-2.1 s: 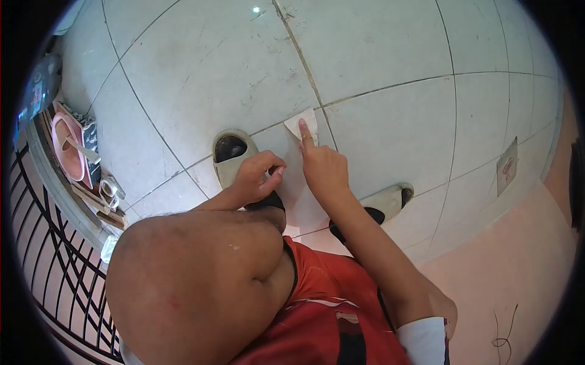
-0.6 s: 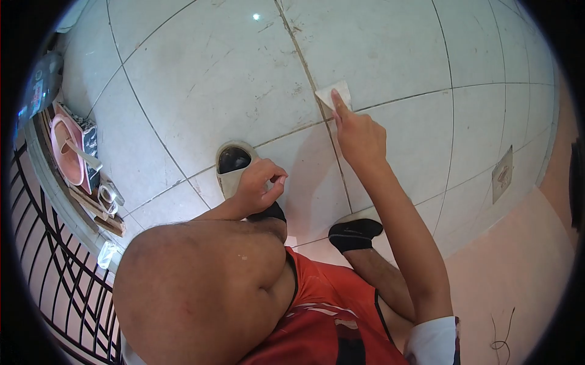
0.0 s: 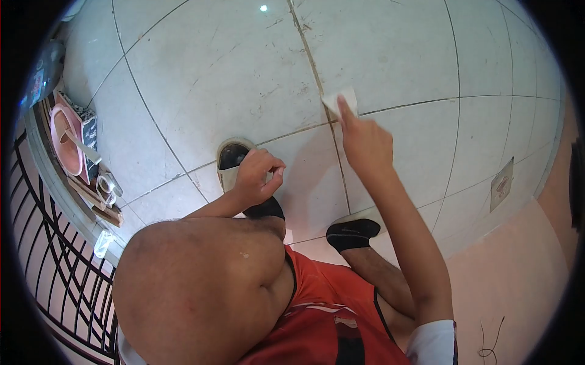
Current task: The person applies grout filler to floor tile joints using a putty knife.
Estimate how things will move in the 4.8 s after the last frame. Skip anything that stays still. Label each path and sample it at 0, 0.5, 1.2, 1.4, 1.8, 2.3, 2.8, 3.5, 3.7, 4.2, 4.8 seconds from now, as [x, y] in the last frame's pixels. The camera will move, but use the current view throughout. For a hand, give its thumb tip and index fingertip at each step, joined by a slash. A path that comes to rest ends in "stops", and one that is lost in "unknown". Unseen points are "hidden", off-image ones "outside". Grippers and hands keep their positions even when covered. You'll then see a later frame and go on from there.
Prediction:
putty knife with pale blade: [343, 107] [327, 43] outside [243, 20] [154, 36] [162, 39] [90, 71] [81, 80] [84, 80] [73, 78] [82, 78]
left hand: [279, 172]/[280, 170] [279, 171]/[279, 168] [278, 173]/[278, 169] [277, 172]/[277, 167] [219, 118]/[217, 118] [143, 87]/[138, 88] stops
right hand: [345, 128]/[344, 107] [330, 58]/[329, 43] outside [251, 31]/[244, 15] [166, 42]/[155, 35] [167, 49]/[162, 41] [91, 72]/[93, 70] [80, 81]/[89, 71] [82, 79]/[89, 72] [74, 77]/[77, 72] [84, 79]/[87, 74]

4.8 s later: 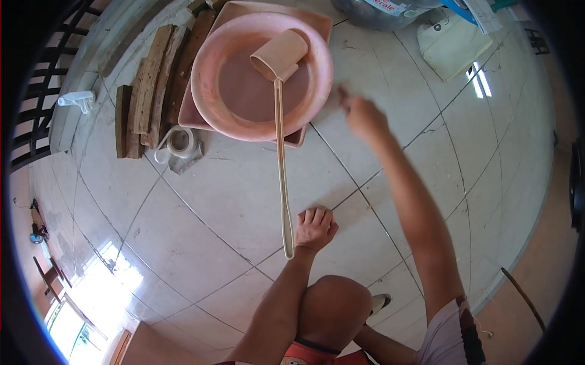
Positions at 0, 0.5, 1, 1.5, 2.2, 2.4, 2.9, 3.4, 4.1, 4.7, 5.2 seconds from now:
putty knife with pale blade: [344, 95] [325, 156] [307, 191] [260, 212] [250, 219] [247, 217] [250, 250] [257, 253] [257, 248] [235, 241] [412, 203]
left hand: [331, 220]/[329, 215] [330, 221]/[329, 215] [333, 221]/[329, 215] [331, 221]/[327, 219] [331, 222]/[328, 218] [331, 221]/[328, 217] [330, 224]/[326, 220] [311, 304]/[312, 302] [299, 315]/[299, 313] [298, 314]/[298, 313] [298, 313]/[300, 306]
right hand: [346, 106]/[344, 100] [331, 171]/[326, 156] [312, 209]/[305, 192] [273, 220]/[266, 209] [256, 226]/[268, 229] [258, 220]/[263, 232] [263, 255]/[249, 249] [266, 260]/[261, 252] [271, 258]/[257, 245] [250, 249]/[238, 237] [411, 213]/[411, 197]

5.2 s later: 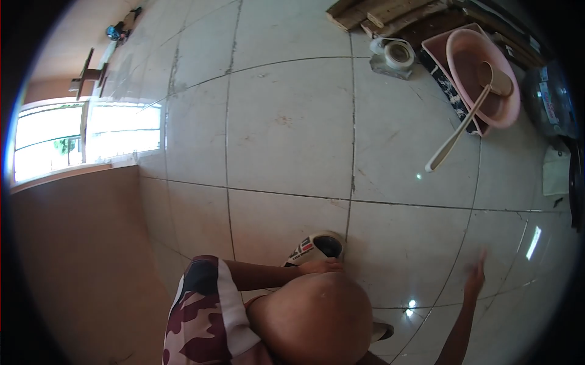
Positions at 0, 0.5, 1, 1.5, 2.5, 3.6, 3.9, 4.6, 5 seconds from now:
putty knife with pale blade: [481, 258] [474, 273] [431, 313] [419, 344] [470, 298] [495, 272] [474, 296] [431, 350] [427, 350]
small gray filler container: hidden hidden hidden [348, 264] [463, 248] stops
left hand: [333, 283]/[342, 278] [329, 281]/[334, 276] [312, 284]/[313, 281] [354, 280]/[355, 282] [463, 250]/[470, 246] [461, 251]/[468, 246] [465, 250]/[471, 244] stops
right hand: [475, 266]/[484, 252] [464, 277]/[478, 270] [429, 328]/[433, 312] [405, 353]/[417, 346] [464, 309]/[468, 301] [486, 284]/[485, 281] [464, 307]/[472, 299] [429, 353]/[424, 352] [429, 352]/[422, 353]

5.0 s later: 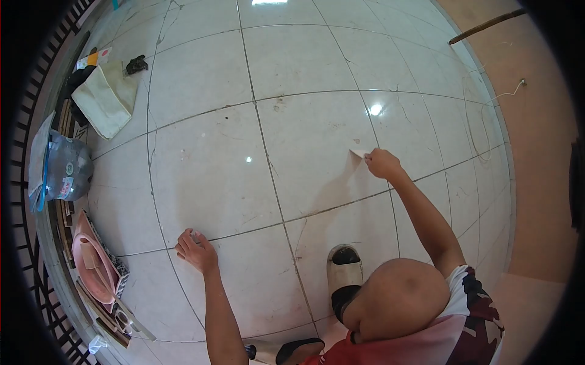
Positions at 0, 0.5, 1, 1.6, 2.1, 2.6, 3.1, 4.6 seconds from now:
putty knife with pale blade: [363, 154] [367, 148] [367, 146] [371, 159] [370, 153] [365, 156] [365, 155] [386, 145]
right hand: [364, 151]/[372, 157] [371, 151]/[377, 154] [369, 152]/[376, 152] [371, 160]/[380, 160] [371, 155]/[379, 154] [368, 158]/[374, 156] [367, 156]/[375, 156] [385, 149]/[386, 149]

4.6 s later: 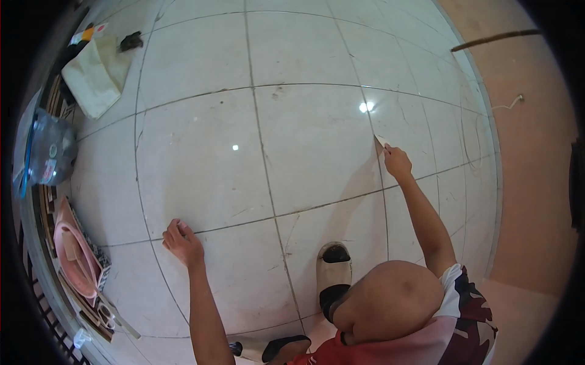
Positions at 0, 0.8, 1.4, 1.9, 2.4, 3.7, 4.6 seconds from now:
putty knife with pale blade: [383, 144] [383, 130] [384, 132] [381, 140] [404, 175] [396, 206] [408, 157]
right hand: [382, 148]/[382, 148] [382, 130]/[391, 139] [383, 131]/[392, 141] [383, 135]/[387, 139] [401, 181]/[402, 177] [396, 206]/[398, 215] [411, 159]/[412, 164]

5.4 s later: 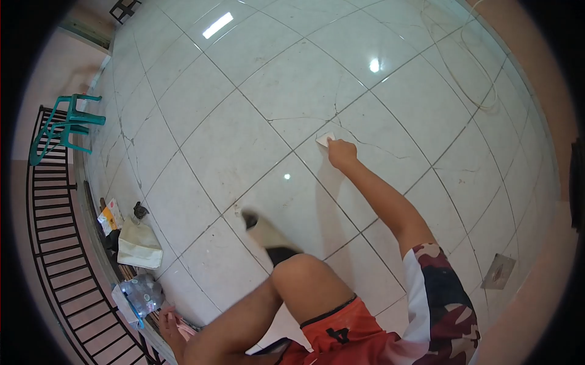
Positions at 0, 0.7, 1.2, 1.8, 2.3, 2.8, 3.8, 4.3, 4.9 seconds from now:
putty knife with pale blade: [327, 141] [311, 118] [289, 96] [272, 81] [257, 99] [278, 112] [338, 109] [340, 79] [337, 77]
small gray filler container: [235, 231] [242, 144] stops
left hand: [172, 313]/[175, 308] [248, 144]/[242, 137] stops
right hand: [331, 147]/[330, 141] [319, 126]/[312, 117] [291, 99]/[291, 93] [276, 85]/[277, 85] [262, 106]/[260, 98] [287, 118]/[278, 107] [337, 114]/[341, 102] [339, 79]/[347, 82] [335, 77]/[343, 79]

